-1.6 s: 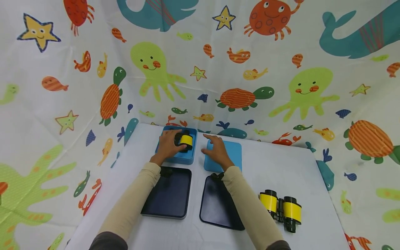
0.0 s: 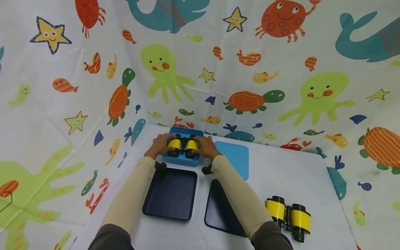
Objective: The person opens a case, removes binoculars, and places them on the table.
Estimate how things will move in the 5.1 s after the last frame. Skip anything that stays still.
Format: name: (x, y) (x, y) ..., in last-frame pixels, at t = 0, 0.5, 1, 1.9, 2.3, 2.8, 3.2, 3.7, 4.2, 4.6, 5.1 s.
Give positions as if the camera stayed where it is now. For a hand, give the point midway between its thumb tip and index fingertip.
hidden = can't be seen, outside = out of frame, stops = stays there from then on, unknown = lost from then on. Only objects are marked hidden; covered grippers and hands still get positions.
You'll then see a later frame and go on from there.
yellow and black binoculars: (184, 146) (184, 147) (184, 146) (188, 143) (195, 147) (209, 151) (219, 154) (232, 157) (242, 161) (249, 161) (257, 164)
left hand: (171, 143) (170, 145) (169, 145) (171, 141) (179, 145) (193, 148) (205, 151) (216, 153) (228, 156) (234, 157) (241, 160)
right hand: (189, 145) (190, 147) (190, 147) (195, 144) (204, 148) (218, 153) (229, 157) (242, 161) (254, 165) (261, 165) (269, 169)

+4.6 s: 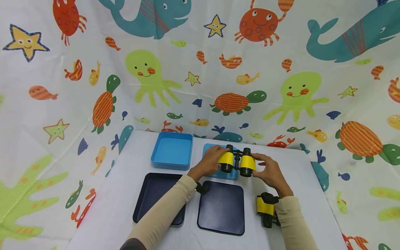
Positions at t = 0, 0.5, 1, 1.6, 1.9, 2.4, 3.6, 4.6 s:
yellow and black binoculars: (237, 160) (244, 163) (251, 165) (256, 167) (260, 167) (266, 168) stops
left hand: (223, 157) (229, 159) (236, 161) (242, 164) (246, 164) (252, 165) (253, 164) (251, 161)
right hand: (248, 164) (256, 167) (262, 168) (267, 170) (270, 170) (276, 171) (275, 170) (272, 164)

